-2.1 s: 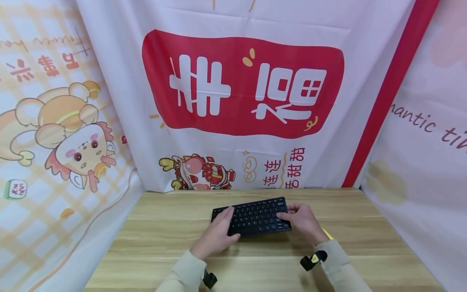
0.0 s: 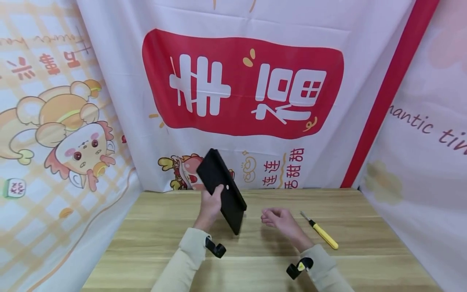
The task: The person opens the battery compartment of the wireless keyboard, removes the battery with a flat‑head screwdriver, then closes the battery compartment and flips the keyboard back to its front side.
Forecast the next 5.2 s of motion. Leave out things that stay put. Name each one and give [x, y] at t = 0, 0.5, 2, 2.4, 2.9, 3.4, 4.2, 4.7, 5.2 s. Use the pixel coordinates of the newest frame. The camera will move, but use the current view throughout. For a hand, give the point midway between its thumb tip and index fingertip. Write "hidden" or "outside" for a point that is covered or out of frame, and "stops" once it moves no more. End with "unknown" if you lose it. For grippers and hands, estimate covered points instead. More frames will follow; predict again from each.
black wireless keyboard: [222, 191] [218, 203] [249, 226] [249, 231] stops
left hand: [216, 179] [202, 194] [211, 226] [210, 232] [208, 231] [210, 232] [210, 217] stops
right hand: [259, 210] [251, 217] [280, 222] [279, 226] [281, 226] [279, 227] [270, 212] [268, 216] [268, 217]

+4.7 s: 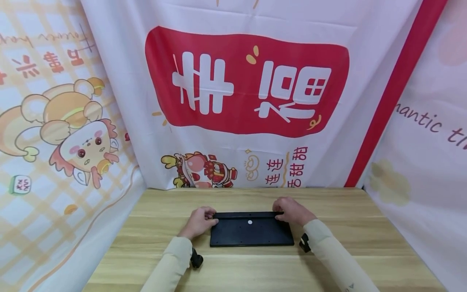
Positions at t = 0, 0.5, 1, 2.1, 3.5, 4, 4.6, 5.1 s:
black battery cover: [272, 214] [271, 214] [272, 214] [273, 214] [268, 206] stops
right hand: [271, 215] [271, 215] [271, 215] [271, 214] [267, 207] [270, 198] [302, 209] [317, 228]

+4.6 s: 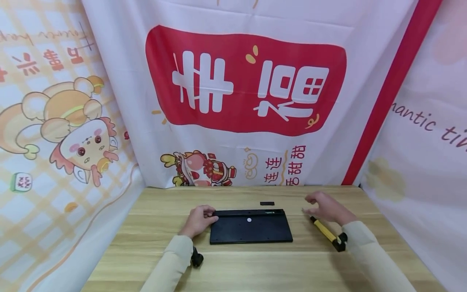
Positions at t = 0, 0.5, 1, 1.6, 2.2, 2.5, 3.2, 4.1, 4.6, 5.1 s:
yellow-handled flat-head screwdriver: [322, 228] [322, 228] [321, 227] [320, 221] [311, 209] [306, 209] [295, 209] [283, 203] [285, 202] [290, 202]
right hand: [300, 206] [315, 226] [313, 228] [315, 223] [304, 212] [299, 212] [287, 211] [282, 207] [282, 206] [286, 205]

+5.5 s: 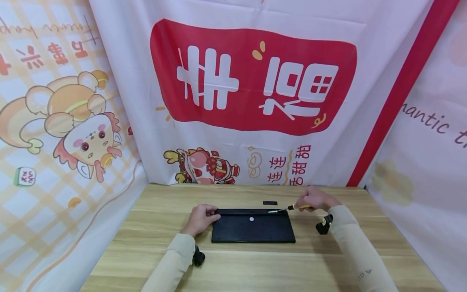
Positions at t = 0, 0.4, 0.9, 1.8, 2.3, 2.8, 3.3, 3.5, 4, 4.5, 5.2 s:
yellow-handled flat-head screwdriver: [301, 207] [304, 211] [318, 212] [332, 224] [330, 228] [329, 233] stops
small green battery: [273, 212] [273, 211] [273, 211] [273, 211] [273, 211] [273, 211] [273, 211] [273, 211] [273, 211] [274, 211] [257, 198]
right hand: [293, 208] [294, 210] [305, 209] [318, 224] [317, 225] [303, 212] [276, 208] [274, 210] [273, 212] [275, 210] [257, 197]

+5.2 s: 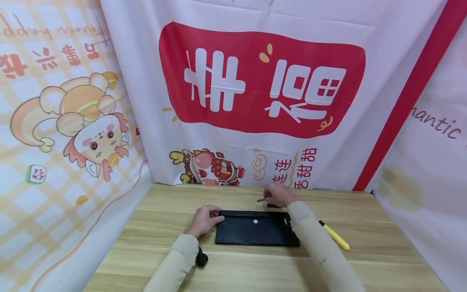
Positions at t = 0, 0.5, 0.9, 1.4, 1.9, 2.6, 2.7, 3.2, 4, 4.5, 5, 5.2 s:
black battery cover: [274, 206] [274, 206] [274, 206] [274, 206] [274, 206] [274, 204] [273, 204] [275, 206] [280, 212] stops
right hand: [262, 200] [258, 202] [257, 203] [258, 201] [269, 199] [272, 206] [272, 206] [274, 206] [279, 210] [278, 212] stops

